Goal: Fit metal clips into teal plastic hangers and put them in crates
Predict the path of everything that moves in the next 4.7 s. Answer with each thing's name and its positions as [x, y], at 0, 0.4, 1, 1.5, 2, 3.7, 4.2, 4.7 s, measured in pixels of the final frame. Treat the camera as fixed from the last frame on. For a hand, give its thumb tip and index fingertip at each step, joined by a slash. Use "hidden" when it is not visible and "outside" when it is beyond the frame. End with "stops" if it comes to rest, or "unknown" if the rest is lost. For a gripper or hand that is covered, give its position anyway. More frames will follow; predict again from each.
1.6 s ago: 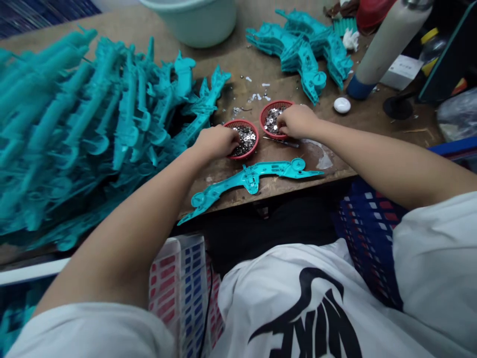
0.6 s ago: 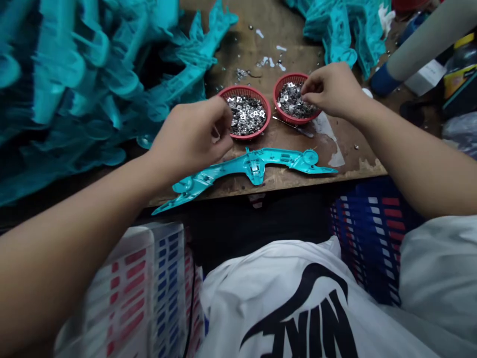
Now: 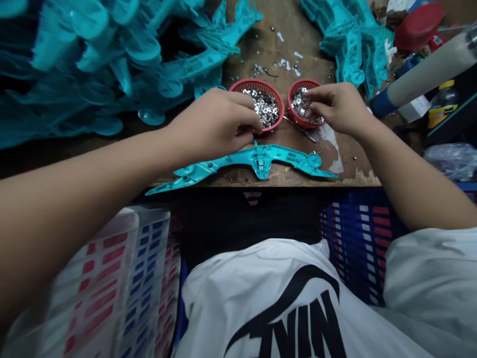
teal plastic hanger: [260, 159] [261, 160] [254, 160] [254, 160] [252, 162] hidden hidden [242, 159]
left hand: [250, 131]/[259, 138] [254, 165]/[258, 173] [255, 166]/[256, 176] [253, 168]/[257, 176] [264, 148]/[270, 142] unknown
right hand: [302, 108]/[296, 108] [288, 140]/[282, 145] [281, 157]/[280, 156] [282, 153]/[281, 157] [282, 155]/[280, 160] [283, 134]/[285, 132] [283, 145]/[281, 147] [276, 159]/[271, 165]

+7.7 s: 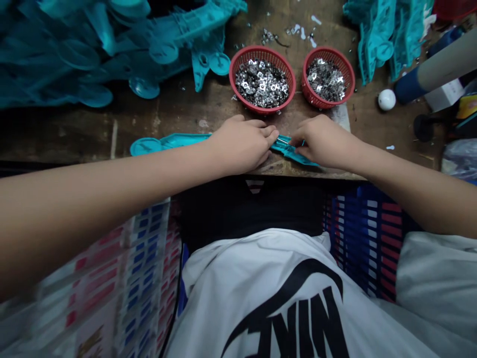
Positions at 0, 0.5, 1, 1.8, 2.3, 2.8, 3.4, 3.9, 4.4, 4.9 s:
teal plastic hanger: [250, 145] [252, 146] [254, 145] [258, 143] [285, 81] [287, 25] outside stops
teal plastic hanger: [212, 15] [212, 15] [212, 15] [212, 15] [212, 15] [212, 15] outside outside [320, 61] [265, 157]
thin metal tool with blue end: hidden [307, 120] [296, 119] [302, 113] stops

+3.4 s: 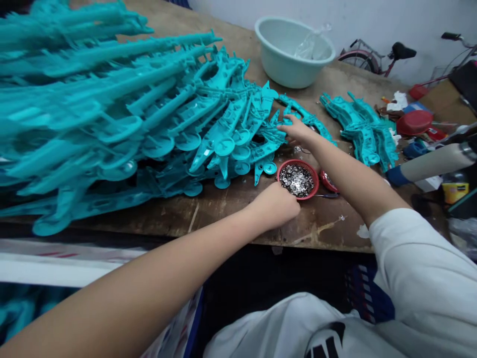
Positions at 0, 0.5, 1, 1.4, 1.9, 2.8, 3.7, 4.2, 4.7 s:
teal plastic hanger: [273, 135] [347, 96] [354, 204] [300, 229] [304, 213] stops
left hand: [286, 205]/[282, 212] [315, 204]/[310, 212] [353, 317]/[342, 314] [294, 257]/[312, 252] [301, 226]/[314, 204] [293, 189]/[294, 187] [287, 178]/[288, 173] [288, 182]/[292, 182] [287, 183]/[291, 184]
right hand: [277, 129]/[281, 119] [353, 68]/[358, 39] [325, 185]/[318, 173] [294, 213]/[289, 212] [330, 183]/[325, 179] [337, 174]/[334, 172] [336, 175]/[332, 173] [339, 171]/[333, 168] [340, 170]/[332, 167]

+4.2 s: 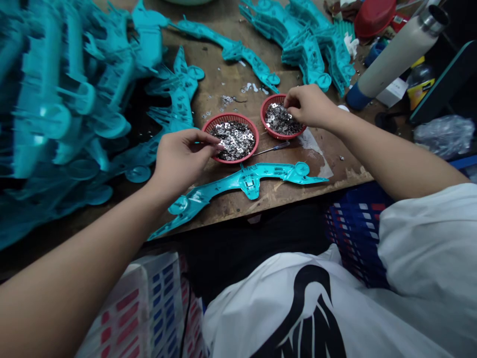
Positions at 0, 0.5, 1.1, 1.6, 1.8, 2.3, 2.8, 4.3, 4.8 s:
teal plastic hanger: [250, 180] [250, 180] [242, 182] [240, 184] [239, 184] [239, 185] [237, 189] [241, 184] [239, 183]
left hand: [216, 146]/[221, 145] [216, 148]/[222, 148] [237, 195]/[244, 201] [239, 190]/[247, 198] [238, 191]/[245, 198] [239, 192]/[245, 200] [258, 167]/[247, 159] [248, 205]/[257, 190] [246, 204]/[255, 189]
right hand: [287, 113]/[280, 111] [286, 112]/[279, 111] [275, 141]/[268, 144] [260, 186]/[268, 176] [257, 185]/[271, 176] [255, 184]/[270, 175] [247, 174]/[244, 172] [262, 171]/[258, 176] [265, 158]/[257, 160]

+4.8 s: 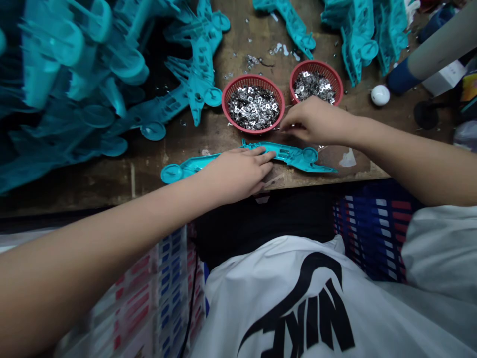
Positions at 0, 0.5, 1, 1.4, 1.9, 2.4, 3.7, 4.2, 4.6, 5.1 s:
thin metal tool with blue end: [283, 131] [283, 131] hidden hidden hidden [292, 123] [285, 125] [281, 125] [300, 136] [299, 131]
left hand: [259, 180]/[269, 167] [254, 176]/[266, 166] [257, 168]/[257, 172] [260, 168]/[256, 176] [260, 166]/[255, 170] [257, 163]/[274, 144] [260, 162]/[266, 157] [258, 163]/[268, 156] [259, 162]/[274, 148] [288, 191]/[278, 199]
right hand: [286, 134]/[276, 137] [291, 139]/[287, 138] [290, 149]/[281, 152] [287, 149]/[281, 153] [289, 150]/[287, 154] [290, 132]/[284, 131] [282, 133]/[275, 131] [277, 134]/[270, 131] [303, 135]/[302, 139] [307, 159]/[289, 142]

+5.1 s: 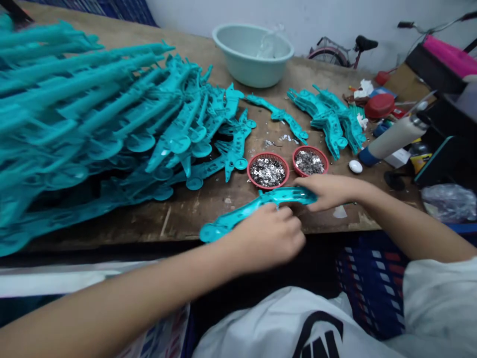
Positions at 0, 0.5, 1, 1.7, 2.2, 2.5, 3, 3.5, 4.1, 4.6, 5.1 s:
teal plastic hanger: [267, 203] [301, 96] [282, 106] [285, 111] stops
black smartphone: [438, 161] [438, 161] [438, 161] [437, 156] outside [337, 224] [310, 221] [306, 225] [304, 221] [302, 214] [301, 220]
left hand: [294, 234]/[286, 241] [278, 236]/[273, 239] [271, 232]/[269, 236] [277, 272]/[270, 276] outside [273, 278]/[285, 238] [273, 273]/[307, 274] [269, 269]/[294, 255] [269, 272]/[301, 263] [268, 268]/[303, 265] [268, 262]/[281, 221]
right hand: [308, 209]/[293, 195] [311, 117]/[310, 110] [297, 121]/[303, 101] [410, 168]/[450, 160] outside [354, 204]/[297, 237] [323, 195]/[274, 235] [321, 195]/[285, 243] [316, 196]/[278, 226] [318, 191]/[277, 213] [316, 198]/[275, 225]

